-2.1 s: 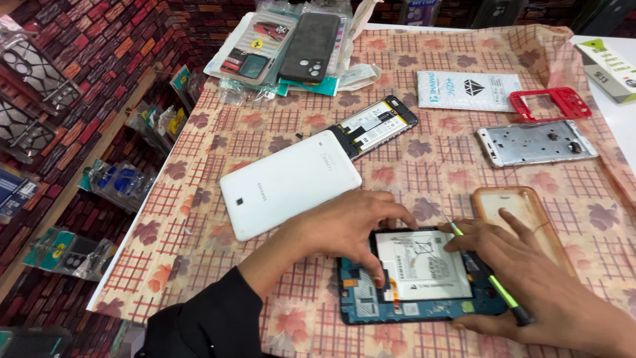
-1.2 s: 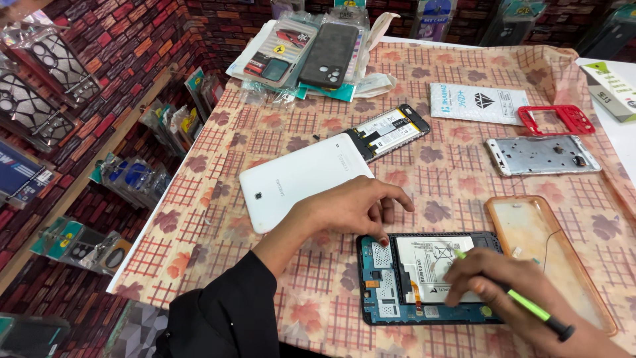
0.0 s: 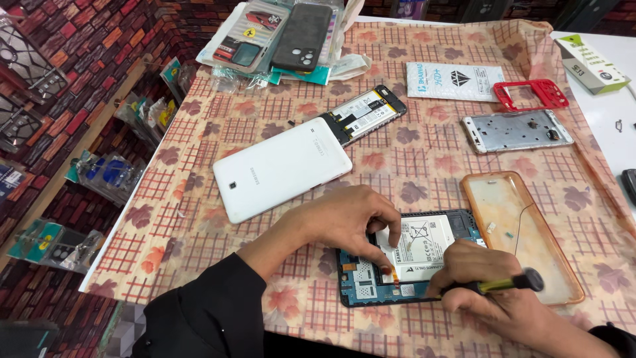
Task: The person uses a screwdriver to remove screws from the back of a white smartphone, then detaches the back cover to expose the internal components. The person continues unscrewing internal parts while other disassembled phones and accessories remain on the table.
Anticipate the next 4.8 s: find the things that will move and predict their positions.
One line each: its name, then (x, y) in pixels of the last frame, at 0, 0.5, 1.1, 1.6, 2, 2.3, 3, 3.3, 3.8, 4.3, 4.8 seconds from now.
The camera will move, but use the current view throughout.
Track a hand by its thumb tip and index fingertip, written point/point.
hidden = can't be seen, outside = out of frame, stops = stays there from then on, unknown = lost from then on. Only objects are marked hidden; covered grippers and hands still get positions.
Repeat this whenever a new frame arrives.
green and black screwdriver: (482, 287) (522, 263) (455, 259) (418, 260) (439, 252) (419, 255) (465, 222) (484, 230) (515, 218) (480, 233) (448, 251)
opened blue tablet body with battery: (411, 258) (413, 258) (412, 253) (384, 241) (402, 259) (402, 256) (402, 256) (402, 256) (402, 256) hidden hidden
white Samsung tablet back cover: (282, 170) (282, 170) (287, 167) (293, 133) (309, 140) (300, 154) (320, 103) (403, 134) (423, 245) (411, 256) (408, 259)
left hand: (384, 271)/(383, 247) (392, 233)/(384, 220) (310, 205)/(307, 126) (305, 155)/(297, 63) (333, 141)/(304, 83) (342, 161)/(303, 100) (294, 100)/(296, 69) (343, 137)/(350, 138) (358, 249)/(369, 216) (360, 255)/(356, 219) (361, 249)/(350, 209)
right hand: (447, 307)/(438, 290) (473, 260)/(466, 245) (423, 302)/(431, 233) (380, 289)/(408, 224) (415, 268)/(418, 229) (389, 233)/(368, 274) (415, 232)/(411, 202) (419, 224)/(445, 193) (472, 251)/(468, 202) (449, 267)/(442, 211) (454, 313)/(428, 223)

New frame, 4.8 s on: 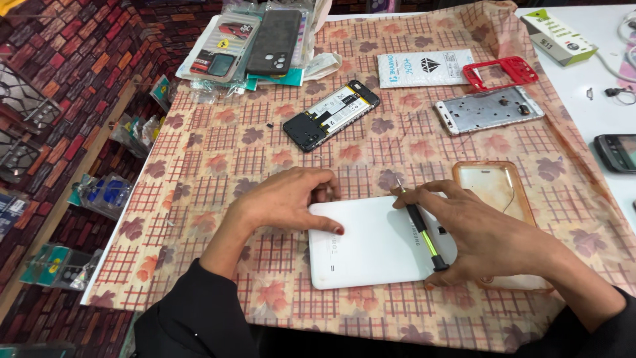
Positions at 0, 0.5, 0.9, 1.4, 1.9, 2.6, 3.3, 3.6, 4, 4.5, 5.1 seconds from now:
green and black screwdriver: (421, 230) (422, 229) (420, 226) (410, 223) (421, 209) (426, 204) hidden hidden hidden hidden hidden
white Samsung tablet back cover: (383, 242) (384, 241) (379, 238) (341, 238) (263, 217) (214, 186) (211, 183) (216, 192) stops
left hand: (338, 236)/(328, 201) (365, 296)/(367, 195) (368, 295)/(375, 197) (318, 287)/(339, 198) (252, 268)/(268, 176) (216, 227)/(211, 152) (255, 193)/(236, 140) (366, 187)/(368, 149) (367, 193)/(374, 183) (371, 205)/(382, 196) (370, 213)/(385, 203)
right hand: (430, 288)/(402, 205) (429, 290)/(400, 195) (427, 290)/(400, 194) (411, 284)/(385, 185) (412, 259)/(403, 167) (428, 253)/(413, 194) (594, 278)/(602, 258) (562, 245)/(570, 222) (525, 218)/(532, 196) (517, 203)/(523, 187) (558, 212)/(559, 199)

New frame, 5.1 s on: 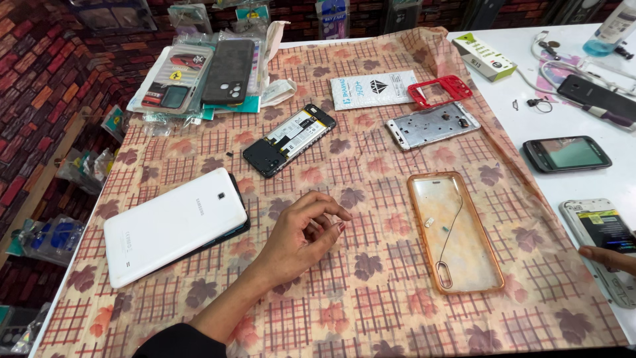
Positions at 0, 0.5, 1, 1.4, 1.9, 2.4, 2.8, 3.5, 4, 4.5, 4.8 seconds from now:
green and black screwdriver: hidden hidden (449, 248) (340, 251) (409, 217) (455, 190) (445, 151) (423, 170) (398, 234) (437, 192) (437, 174)
white smartphone with black battery: (603, 239) (601, 226) (411, 260) (329, 263) (348, 247) (334, 206) (338, 213) (346, 232) (348, 243) (339, 241) (341, 245)
clear phone case with orange rim: (454, 233) (454, 233) (454, 233) (454, 233) (435, 195) (478, 170) (441, 146) stops
silver phone frame with white rim: (432, 125) (432, 125) (432, 125) (432, 125) (432, 125) (432, 125) (432, 125) (428, 123) (400, 171) (386, 186) (386, 186)
left hand: (335, 234)/(348, 222) (337, 235)/(348, 226) (329, 208)/(350, 205) (321, 186)/(361, 193) (345, 260)/(363, 209) (322, 209)/(318, 174) (322, 214)/(317, 180) (331, 224)/(327, 198) (326, 222)/(321, 221) (329, 220)/(323, 215) (340, 212)/(336, 207)
right hand: (502, 216)/(501, 204) (519, 215)/(517, 206) (428, 249)/(416, 245) (366, 286)/(353, 269) (391, 228)/(394, 206) (467, 205)/(424, 181) (425, 156)/(435, 138) (426, 173)/(410, 152) (403, 236)/(386, 217) (414, 187)/(401, 192) (418, 177)/(406, 188)

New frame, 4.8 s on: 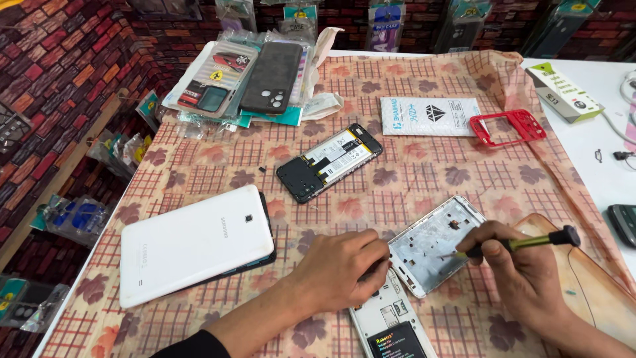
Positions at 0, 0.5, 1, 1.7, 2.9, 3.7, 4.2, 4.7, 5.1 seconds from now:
green and black screwdriver: (512, 245) (521, 232) (539, 204) (513, 235) (522, 264) (494, 312) (492, 314) (491, 316) (490, 319)
clear phone case with orange rim: (581, 283) (581, 283) (594, 286) (583, 260) stops
left hand: (384, 268)/(380, 259) (380, 269)/(385, 255) (377, 269)/(386, 256) (378, 272)/(386, 253) (380, 276)/(390, 259) (384, 282)/(391, 266) (389, 299)/(403, 289) (389, 323)/(412, 324) (384, 324)/(421, 327)
right hand: (488, 245)/(466, 250) (493, 227)/(485, 246) (517, 205)/(515, 232) (491, 232)/(482, 243) (491, 269)/(481, 259) (467, 327)/(457, 316) (460, 335)/(453, 319) (461, 334)/(454, 321) (462, 338)/(452, 325)

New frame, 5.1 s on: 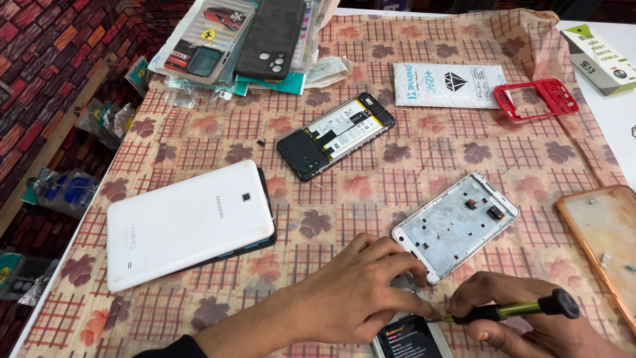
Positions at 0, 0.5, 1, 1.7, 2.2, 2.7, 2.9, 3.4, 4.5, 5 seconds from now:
green and black screwdriver: (505, 311) (514, 316) (514, 337) (512, 344) (512, 344) (501, 312) (497, 304) (477, 324) (484, 331) (468, 288)
left hand: (390, 317)/(431, 322) (401, 329)/(432, 321) (391, 323)/(427, 322) (399, 330)/(421, 324) (397, 326)/(419, 320) (406, 300)/(424, 292) (397, 278)/(415, 270) (385, 270)/(393, 249) (388, 272)/(398, 253) (387, 275)/(397, 255)
right hand: (473, 331)/(462, 315) (481, 335)/(475, 319) (472, 351)/(466, 321) (470, 356)/(465, 331) (471, 357)/(467, 331) (465, 331)/(466, 296) (463, 304)/(536, 237) (507, 305)/(460, 302) (468, 331)/(452, 312) (458, 324)/(514, 256)

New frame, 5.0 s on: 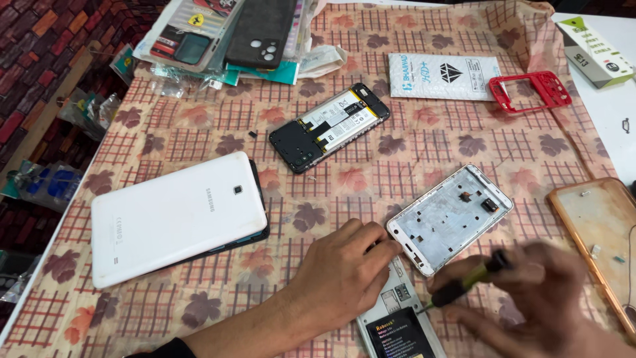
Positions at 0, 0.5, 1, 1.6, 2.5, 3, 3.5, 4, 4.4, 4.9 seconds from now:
green and black screwdriver: (465, 282) (513, 222) (505, 223) (485, 288) (463, 309) (460, 317) (428, 330) (421, 348) (426, 331) hidden
right hand: (455, 318)/(512, 251) (494, 242)/(566, 204) (487, 240)/(563, 207) (457, 307)/(460, 283) (512, 281)/(445, 305) (503, 290)/(448, 299) (467, 332)/(420, 312) (402, 347)/(392, 330) (429, 332)/(392, 319) outside/(396, 326)

